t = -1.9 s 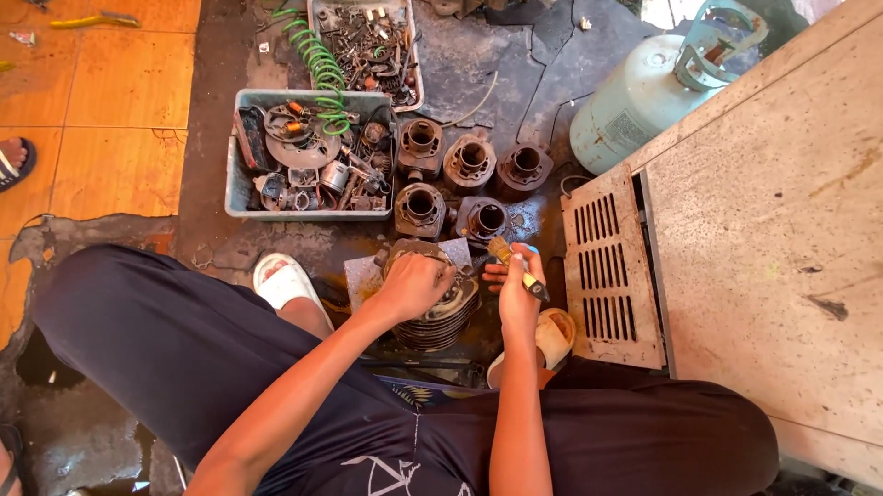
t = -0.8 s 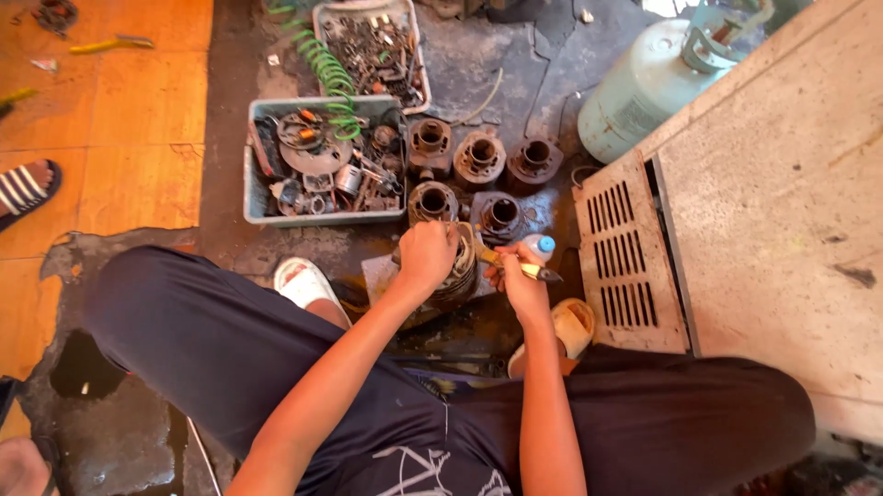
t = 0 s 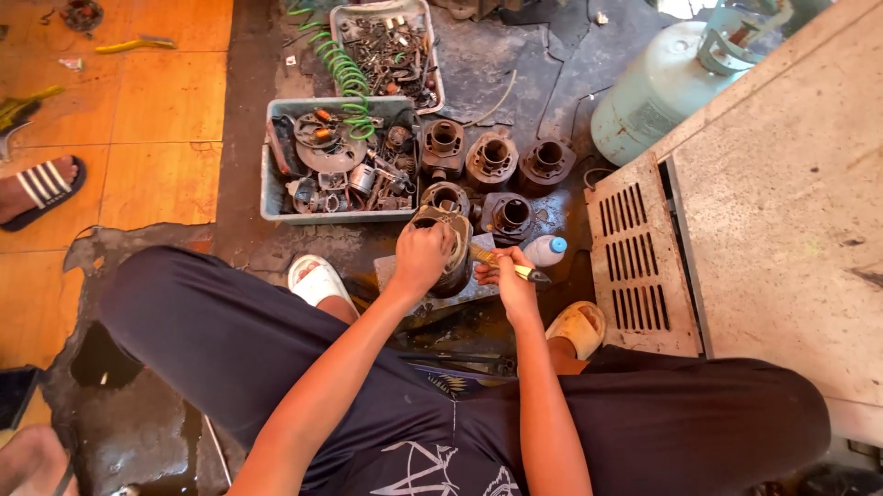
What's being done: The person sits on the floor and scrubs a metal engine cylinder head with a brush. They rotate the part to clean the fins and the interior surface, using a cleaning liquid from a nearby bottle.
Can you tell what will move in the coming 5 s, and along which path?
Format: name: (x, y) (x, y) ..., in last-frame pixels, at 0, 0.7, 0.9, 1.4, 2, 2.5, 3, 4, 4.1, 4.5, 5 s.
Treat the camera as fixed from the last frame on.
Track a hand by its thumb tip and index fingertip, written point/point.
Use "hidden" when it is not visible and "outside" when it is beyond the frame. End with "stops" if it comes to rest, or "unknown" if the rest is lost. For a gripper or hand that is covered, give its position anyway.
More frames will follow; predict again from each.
yellow-handled brush: (508, 265) (518, 276) (530, 271) (510, 275) (501, 256) (474, 208) (428, 210) (476, 297) (456, 316) (476, 296) (506, 288)
left hand: (450, 229)/(442, 247) (471, 257)/(463, 270) (472, 252)/(464, 265) (466, 272)/(452, 280) (434, 261)/(415, 238) (473, 303)/(457, 274) (478, 318)/(467, 274) (435, 270)/(448, 257) (430, 250)/(446, 240) (435, 256)/(442, 257) (441, 269)/(443, 277)
right hand: (500, 256)/(490, 252) (508, 268)/(496, 275) (515, 256)/(502, 261) (501, 269)/(495, 268) (492, 257)/(488, 260) (461, 212)/(467, 213) (428, 215)/(441, 205) (465, 296)/(467, 301) (440, 312)/(452, 316) (463, 305)/(473, 301) (484, 285)/(483, 284)

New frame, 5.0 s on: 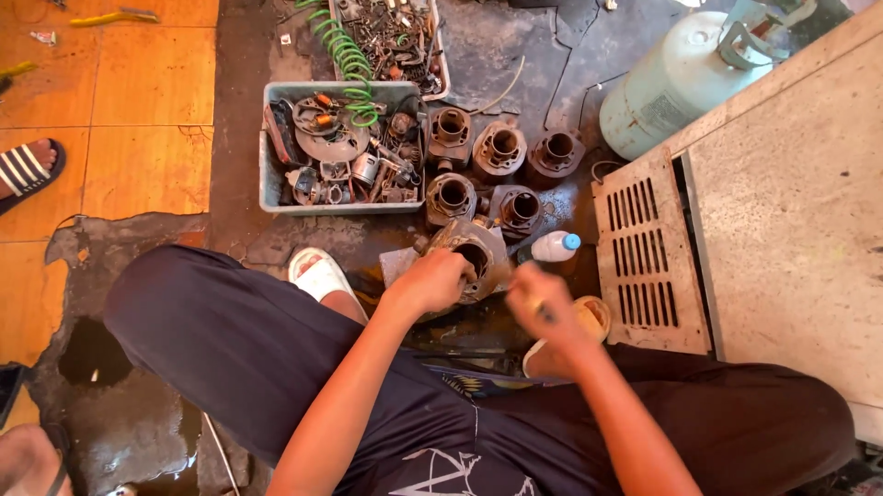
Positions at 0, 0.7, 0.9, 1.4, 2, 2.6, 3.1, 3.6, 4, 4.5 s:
finned metal engine cylinder: (466, 260) (458, 253) (457, 257) (462, 261) (458, 260) (458, 266) (451, 272) (450, 270) (454, 270) (450, 262)
yellow-handled brush: (530, 299) (529, 245) (521, 231) (520, 225) (477, 201) (435, 218) (431, 233) (426, 247) (409, 244) (501, 264)
left hand: (463, 279)/(464, 286) (458, 306)/(463, 284) (459, 330)/(473, 274) (460, 338)/(477, 276) (468, 331)/(480, 275) (471, 333)/(482, 276) (462, 344)/(485, 283) (465, 348)/(478, 286) (461, 348)/(483, 281) (468, 308)/(464, 274)
right hand: (507, 296)/(505, 294) (520, 238)/(514, 239) (514, 226)/(507, 222) (511, 221)/(503, 218) (472, 204)/(482, 211) (436, 224)/(441, 218) (410, 266)/(422, 260) (446, 246)/(444, 223) (406, 264)/(418, 254) (486, 266)/(485, 260)

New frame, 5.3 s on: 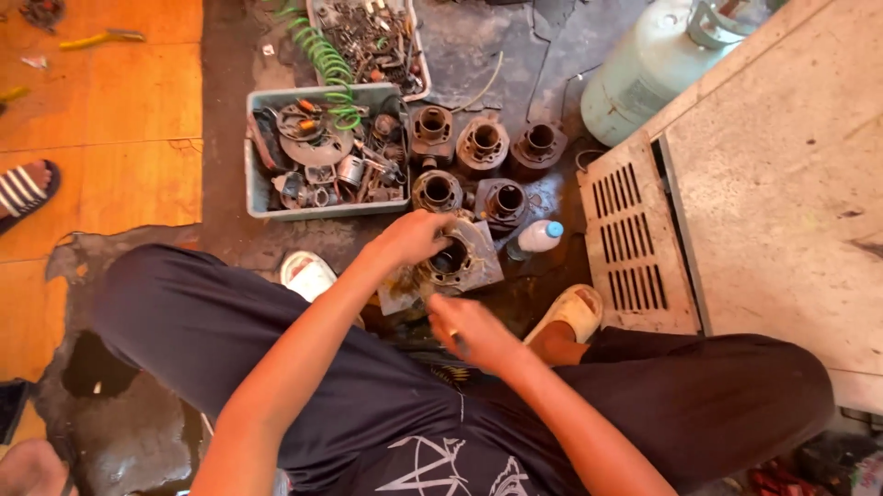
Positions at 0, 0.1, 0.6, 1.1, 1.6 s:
yellow-handled brush: (444, 320) (472, 302) (440, 309) (433, 299) (454, 304)
right hand: (434, 337)/(441, 323) (460, 309)/(466, 298) (441, 331)/(440, 313) (422, 302)/(423, 297) (442, 314)/(450, 301)

